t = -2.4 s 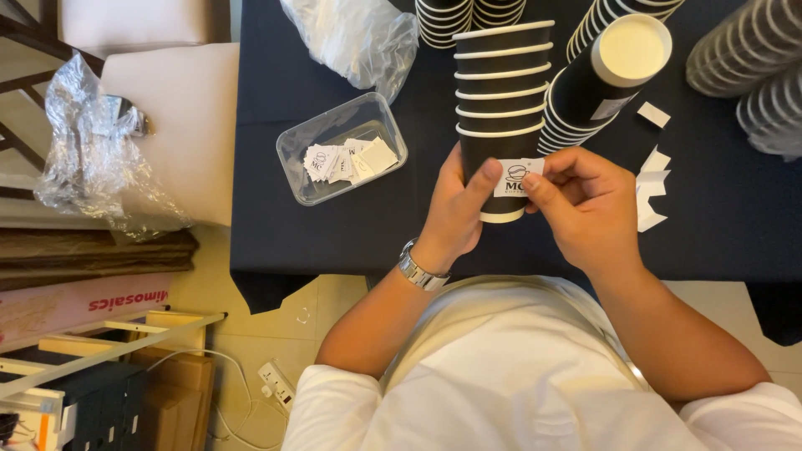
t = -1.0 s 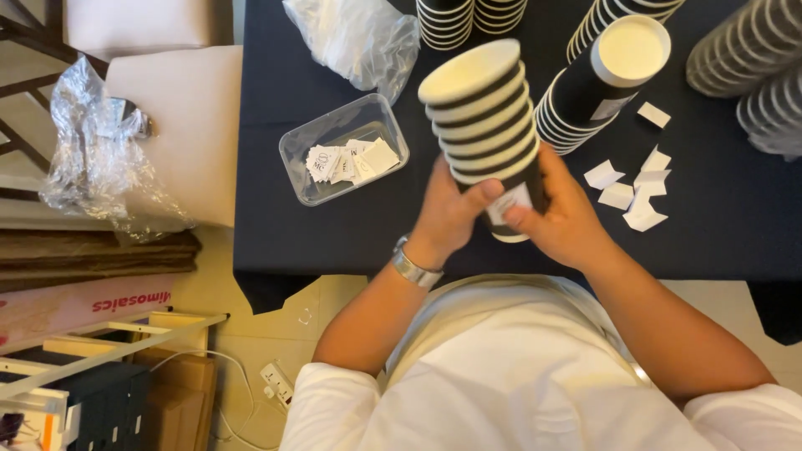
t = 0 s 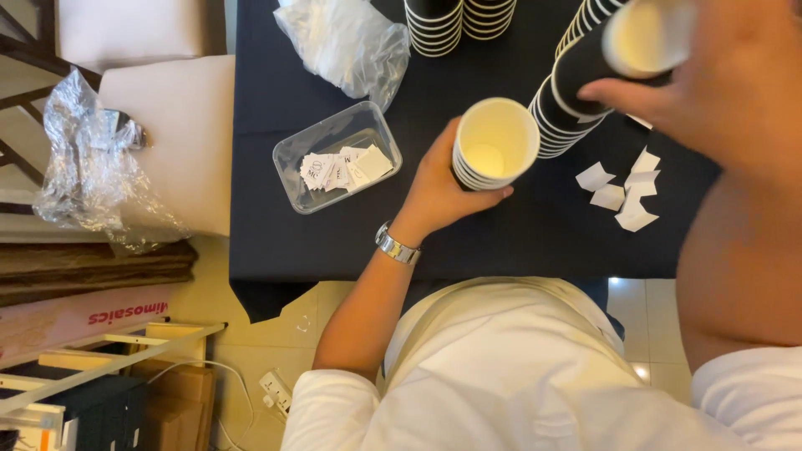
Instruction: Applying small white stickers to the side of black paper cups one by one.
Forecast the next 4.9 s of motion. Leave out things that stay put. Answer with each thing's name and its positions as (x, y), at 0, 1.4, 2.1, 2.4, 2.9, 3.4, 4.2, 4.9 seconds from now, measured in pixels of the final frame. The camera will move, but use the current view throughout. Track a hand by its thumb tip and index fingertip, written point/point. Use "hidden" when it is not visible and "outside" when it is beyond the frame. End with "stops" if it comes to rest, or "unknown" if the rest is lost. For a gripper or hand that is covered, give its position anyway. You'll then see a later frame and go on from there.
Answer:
stack of black paper cups: (494, 148) (484, 124) (490, 120) stops
black paper cup: (627, 56) (603, 71) stops
white MC logo sticker: hidden (377, 167) (485, 199) (512, 184) (512, 175) (513, 179) (514, 180) (516, 185)
left hand: (506, 190)/(483, 116) (383, 167)/(384, 152) (478, 187)/(471, 160) (502, 187)/(508, 176) (512, 206)/(513, 200) (509, 209)/(515, 206) stops
right hand: (594, 82)/outside (456, 166)/(500, 79) (492, 202)/(504, 185) (510, 186)/(525, 174) (521, 196)/(523, 191) (528, 202)/(526, 197) stops

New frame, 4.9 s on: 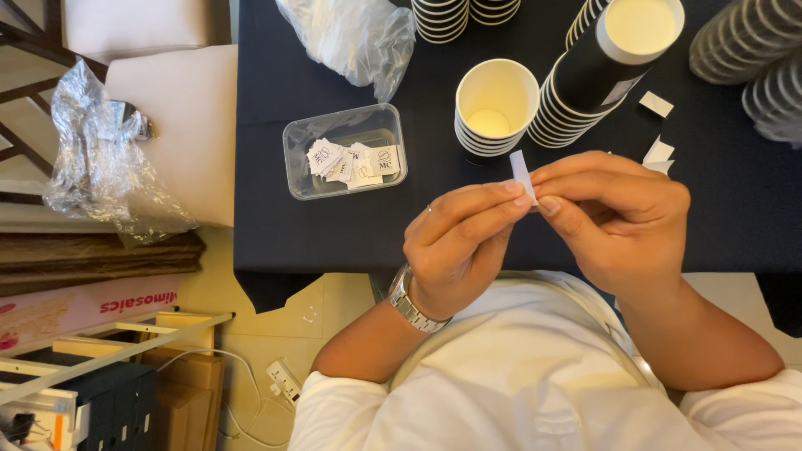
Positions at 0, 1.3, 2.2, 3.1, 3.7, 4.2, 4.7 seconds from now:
white MC logo sticker: (523, 177) (524, 192) (515, 185) (521, 206) (516, 214) (509, 220) (499, 241)
left hand: (518, 206)/(520, 202) (515, 196)/(515, 195) (489, 184)/(496, 194) (501, 185)/(508, 187) (514, 200)/(510, 192) (513, 202)/(505, 198) (503, 222)/(509, 215)
right hand: (537, 194)/(533, 192) (535, 190)/(539, 201) (514, 216)/(539, 170) (508, 217)/(510, 184) (503, 229)/(534, 215) (504, 233)/(528, 219) (496, 246)/(518, 234)

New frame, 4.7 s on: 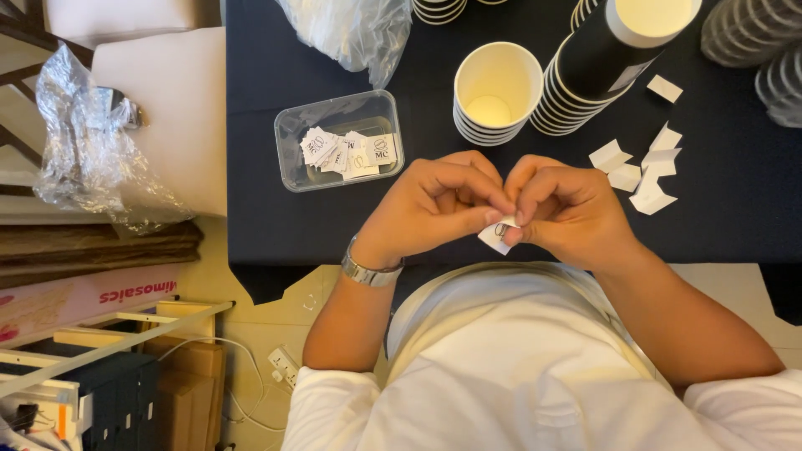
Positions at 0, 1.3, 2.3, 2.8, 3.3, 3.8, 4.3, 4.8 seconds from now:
white MC logo sticker: (500, 234) (509, 163) (500, 165) (521, 177) (528, 184) (527, 179) (518, 163) (517, 163)
left hand: (504, 215)/(510, 207) (498, 179)/(502, 153) (494, 182)/(492, 113) (510, 195)/(503, 135) (512, 196)/(516, 156) (529, 197)/(524, 171) (519, 186)/(517, 164) (516, 180)/(515, 167)
right hand: (497, 240)/(519, 227) (498, 185)/(532, 165) (503, 185)/(515, 174) (528, 191)/(543, 169) (547, 227)/(571, 155) (537, 180)/(572, 125) (528, 172)/(562, 116) (526, 178)/(559, 126)

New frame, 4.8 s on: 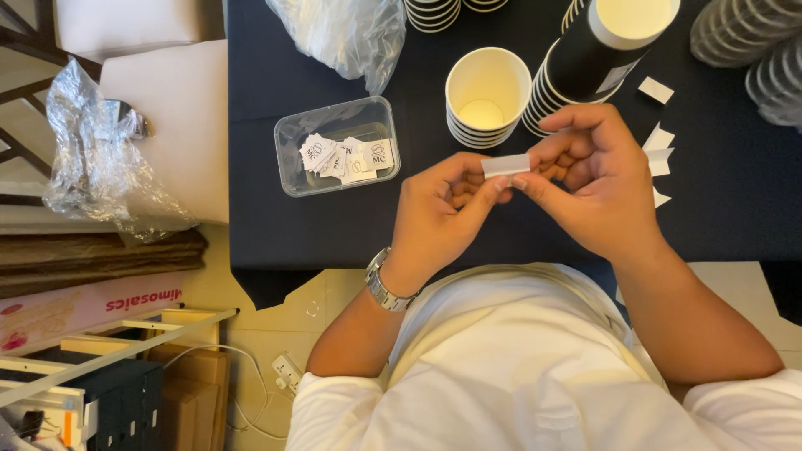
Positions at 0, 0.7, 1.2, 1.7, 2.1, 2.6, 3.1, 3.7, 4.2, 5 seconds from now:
stack of black paper cups: (485, 99) (485, 99) (477, 104) (499, 98) (501, 104) (496, 105) (495, 106) (520, 109) (505, 109) (487, 135)
black paper cup: hidden hidden (493, 161) (496, 157) (499, 164) (496, 166) (494, 167) (513, 173) (508, 186) (518, 199)
white MC logo sticker: (506, 165) (526, 206) (547, 165) (540, 207) (517, 180) (512, 169) (508, 175) (524, 176) (518, 188) (519, 215)
left hand: (505, 182)/(505, 170) (512, 192)/(479, 141) (499, 147)/(469, 102) (455, 136)/(496, 108) (485, 143)/(508, 132) (480, 144)/(505, 128) (495, 156)/(503, 135) (506, 164)/(522, 136) (489, 173)/(504, 129) (504, 162)/(465, 98)
right hand: (516, 180)/(546, 129) (531, 193)/(509, 170) (554, 148)/(543, 157) (550, 193)/(539, 196) (522, 173)/(525, 163) (523, 159)/(530, 153) (528, 167)/(525, 156) (558, 177)/(583, 124) (508, 206)/(526, 127) (489, 224)/(536, 155)

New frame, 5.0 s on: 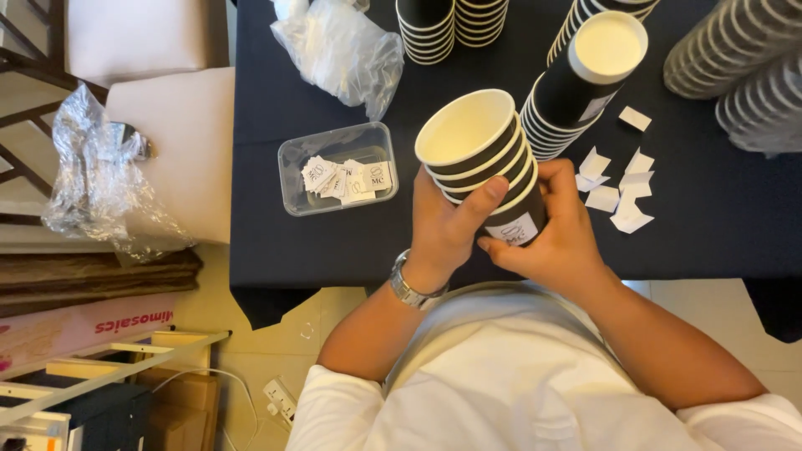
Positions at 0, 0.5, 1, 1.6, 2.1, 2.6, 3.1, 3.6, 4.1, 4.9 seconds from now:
stack of black paper cups: (481, 155) (430, 89) (479, 134) (481, 127) stops
black paper cup: (511, 215) (606, 153) (590, 57) stops
white MC logo sticker: (513, 231) (613, 185) (561, 83) stops
white MC logo sticker: hidden hidden hidden hidden hidden hidden (490, 174) (540, 154) (521, 166) (522, 150)
white sticker: hidden hidden hidden hidden hidden hidden (480, 178) (379, 155) (363, 164) (363, 164)
left hand: (497, 180)/(461, 122) (477, 121)/(409, 68) (506, 178)/(448, 105) (373, 179)/(382, 159) (362, 153)/(364, 161) (373, 126)/(364, 149) (493, 167)/(491, 159) (374, 164)/(368, 143) (505, 204)/(499, 172) (509, 184)/(514, 165)
right hand: (484, 240)/(527, 174) (592, 218)/(643, 115) (552, 79)/outside (602, 123)/(707, 54) (591, 147)/(666, 95) (558, 206)/(596, 174) (492, 177)/(506, 158) (536, 158)/(558, 134) (514, 179)/(532, 171) (529, 179)/(559, 170)

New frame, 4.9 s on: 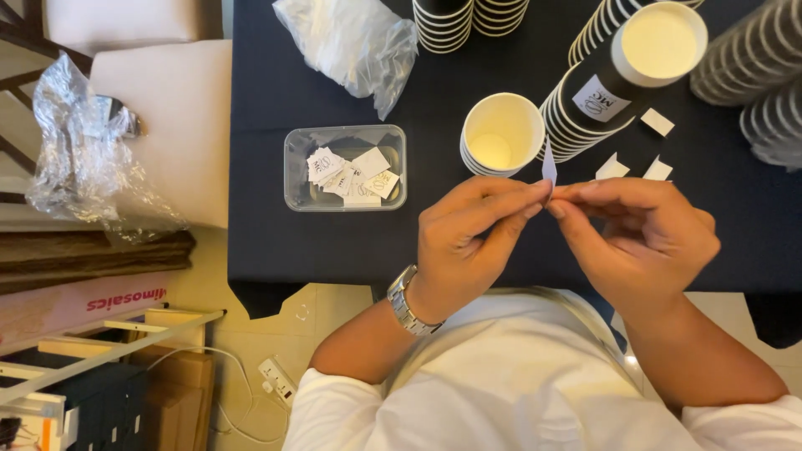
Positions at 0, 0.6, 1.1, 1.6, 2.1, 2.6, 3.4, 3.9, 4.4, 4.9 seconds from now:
white MC logo sticker: (549, 168) (555, 168) (561, 165) (562, 174) (566, 183) (554, 188) (544, 188) (555, 196) (569, 191) (562, 204)
left hand: (534, 204)/(542, 187) (545, 202)/(547, 180) (550, 200)/(553, 177) (553, 211)/(555, 187) (558, 217)/(557, 193) (544, 210)/(541, 184) (565, 226)/(532, 179) (532, 200)/(524, 190) (547, 204)/(539, 178) (542, 200)/(547, 197)
right hand: (552, 196)/(587, 190) (555, 205)/(609, 186) (564, 199)/(607, 184) (562, 205)/(608, 191) (564, 205)/(626, 194) (565, 197)/(622, 168) (551, 195)/(550, 190) (596, 191)/(558, 181) (557, 205)/(599, 151) (543, 202)/(591, 165)

